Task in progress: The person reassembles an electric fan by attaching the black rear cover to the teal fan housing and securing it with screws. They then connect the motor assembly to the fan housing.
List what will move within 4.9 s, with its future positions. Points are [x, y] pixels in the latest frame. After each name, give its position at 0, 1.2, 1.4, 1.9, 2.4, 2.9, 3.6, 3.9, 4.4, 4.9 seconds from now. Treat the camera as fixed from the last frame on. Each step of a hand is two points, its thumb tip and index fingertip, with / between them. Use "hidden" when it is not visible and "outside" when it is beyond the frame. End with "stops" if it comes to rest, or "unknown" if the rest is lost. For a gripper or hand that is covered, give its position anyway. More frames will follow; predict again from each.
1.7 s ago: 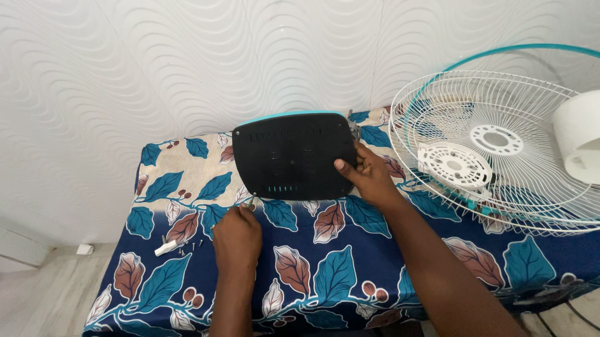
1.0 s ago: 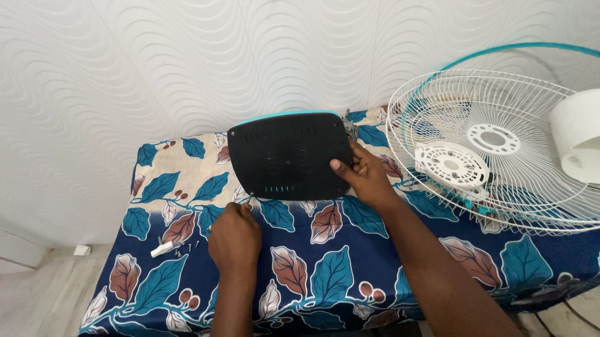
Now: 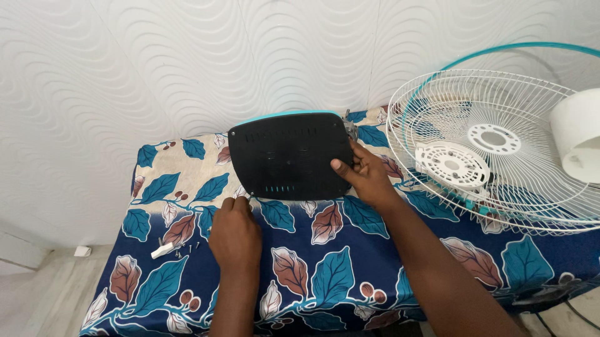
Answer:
green screwdriver: [248, 199] [248, 199] [248, 199] [244, 194] [250, 205] [243, 223] [249, 227] stops
left hand: [245, 209]/[246, 207] [249, 204]/[246, 210] [248, 203]/[245, 208] [251, 206]/[252, 204] [264, 201]/[258, 199] [250, 217]/[245, 211] [196, 244]/[191, 243] [198, 238]/[194, 245] [328, 200]/[322, 192] [335, 192]/[329, 192]
right hand: [333, 164]/[334, 138] [334, 163]/[334, 139] [334, 163]/[334, 140] [332, 163]/[334, 143] [326, 167]/[337, 142] [328, 165]/[344, 144] [329, 165]/[344, 146] [331, 162]/[340, 147] [335, 160]/[338, 154] [335, 162]/[338, 157]

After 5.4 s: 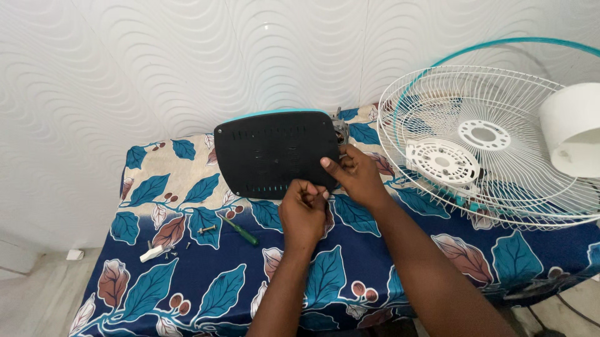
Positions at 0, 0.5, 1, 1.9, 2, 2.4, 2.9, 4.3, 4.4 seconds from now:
green screwdriver: [239, 229] [239, 229] [239, 229] [239, 229] [239, 229] [239, 229] hidden [329, 221] [329, 221]
left hand: [323, 192]/[316, 194] [324, 191]/[319, 193] [323, 192]/[318, 187] [328, 191]/[321, 190] [327, 191]/[322, 190] [328, 190]/[322, 191] [266, 230]/[252, 213] [327, 211]/[334, 215] [326, 210]/[335, 214]

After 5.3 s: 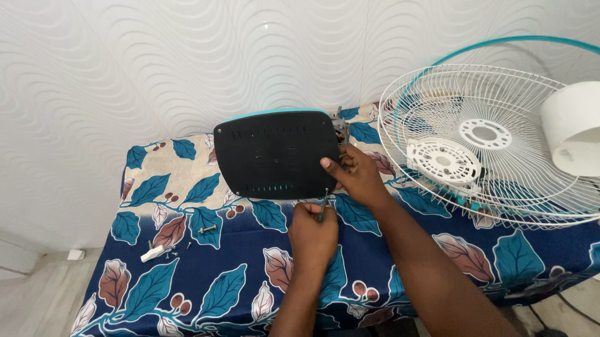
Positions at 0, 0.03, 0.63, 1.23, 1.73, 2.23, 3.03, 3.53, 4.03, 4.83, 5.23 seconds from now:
green screwdriver: [321, 213] [321, 213] [325, 203] [324, 200] [321, 201] [327, 203] [323, 202] [318, 217] [327, 197] [324, 208] [327, 194]
left hand: [327, 207]/[321, 212] [326, 206]/[322, 212] [322, 204]/[335, 208] [327, 204]/[324, 205] [320, 201]/[321, 211] [322, 198]/[334, 207] [324, 201]/[325, 211] [322, 200]/[331, 203] [334, 209]/[325, 204] [326, 199]/[335, 202] [332, 207]/[326, 206]

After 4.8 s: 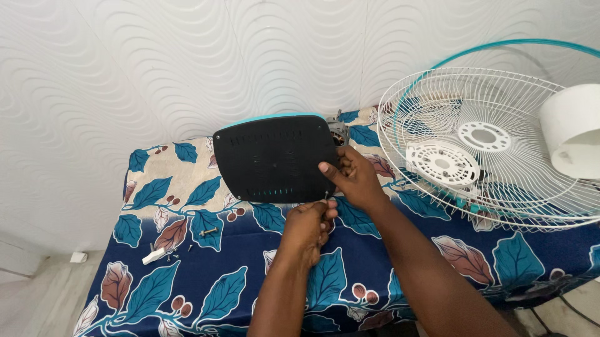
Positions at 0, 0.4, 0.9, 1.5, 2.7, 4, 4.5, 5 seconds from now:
green screwdriver: [323, 212] [326, 197] [326, 202] [323, 208] [312, 237] stops
small white plastic knob: [154, 256] [154, 256] [154, 256] [154, 256] [154, 256] [155, 254] [160, 251] [169, 242]
left hand: [325, 203]/[334, 205] [331, 210]/[326, 209] [324, 203]/[336, 213] [323, 202]/[333, 204] [262, 206]/[255, 207] [141, 258]/[142, 254] [150, 256]/[156, 255] [155, 257]/[158, 252]

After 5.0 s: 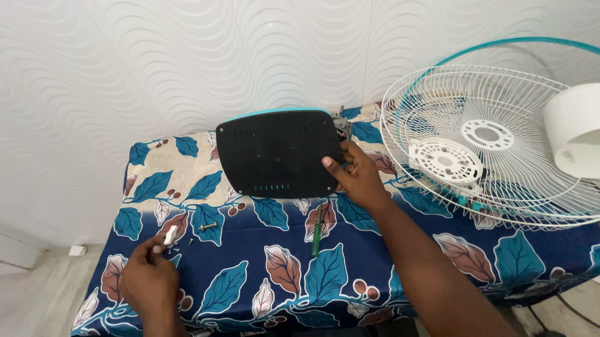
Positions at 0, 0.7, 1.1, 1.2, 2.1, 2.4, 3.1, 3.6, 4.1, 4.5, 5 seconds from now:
teal fan base with black cover: [279, 154] [279, 153] [282, 151] [286, 146] [290, 139] [293, 131] [295, 130] [290, 139] [289, 140] [286, 144] [280, 152]
green screwdriver: [317, 232] [317, 232] [317, 232] [317, 232] [317, 232] [317, 232] [300, 226] [295, 232] stops
small white plastic knob: [171, 235] [174, 232] [174, 232] [174, 232] [174, 232] [174, 232] [174, 232] [173, 231] [177, 224] stops
left hand: [156, 250]/[159, 246] [143, 250]/[149, 243] [142, 251]/[146, 246] [142, 252]/[147, 247] [126, 256]/[135, 248] [171, 238]/[163, 234] [306, 221]/[296, 221] [240, 221]/[210, 216] [229, 219]/[224, 210] [182, 239]/[175, 238] [187, 222]/[187, 225]
right hand: [326, 161]/[329, 149] [326, 160]/[328, 150] [330, 156]/[329, 148] [335, 152]/[330, 146] [344, 148]/[337, 142] [344, 143]/[337, 145] [346, 144]/[338, 145] [341, 147]/[336, 148] [341, 147]/[335, 146] [339, 150]/[334, 143] [330, 157]/[330, 148]

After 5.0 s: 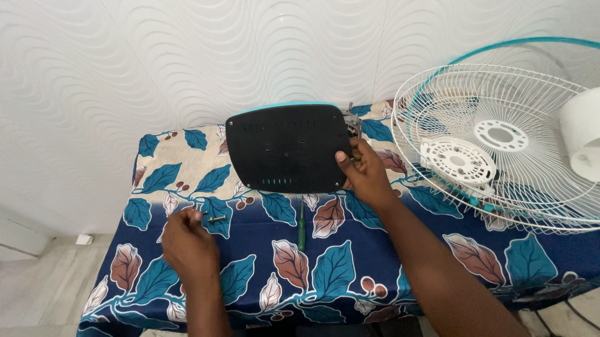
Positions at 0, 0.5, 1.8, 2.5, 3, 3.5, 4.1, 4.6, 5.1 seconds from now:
green screwdriver: [302, 228] [302, 228] hidden hidden hidden [301, 213] [322, 139] stops
small silver screw: [203, 213] [315, 149] [333, 120] stops
left hand: [194, 214]/[194, 218] [313, 152]/[312, 146] [333, 124]/[330, 116] [337, 124]/[327, 116] [319, 144]/[315, 135] [306, 217]/[290, 218] [324, 142]/[321, 135] [322, 137]/[319, 137] [321, 133]/[321, 137]

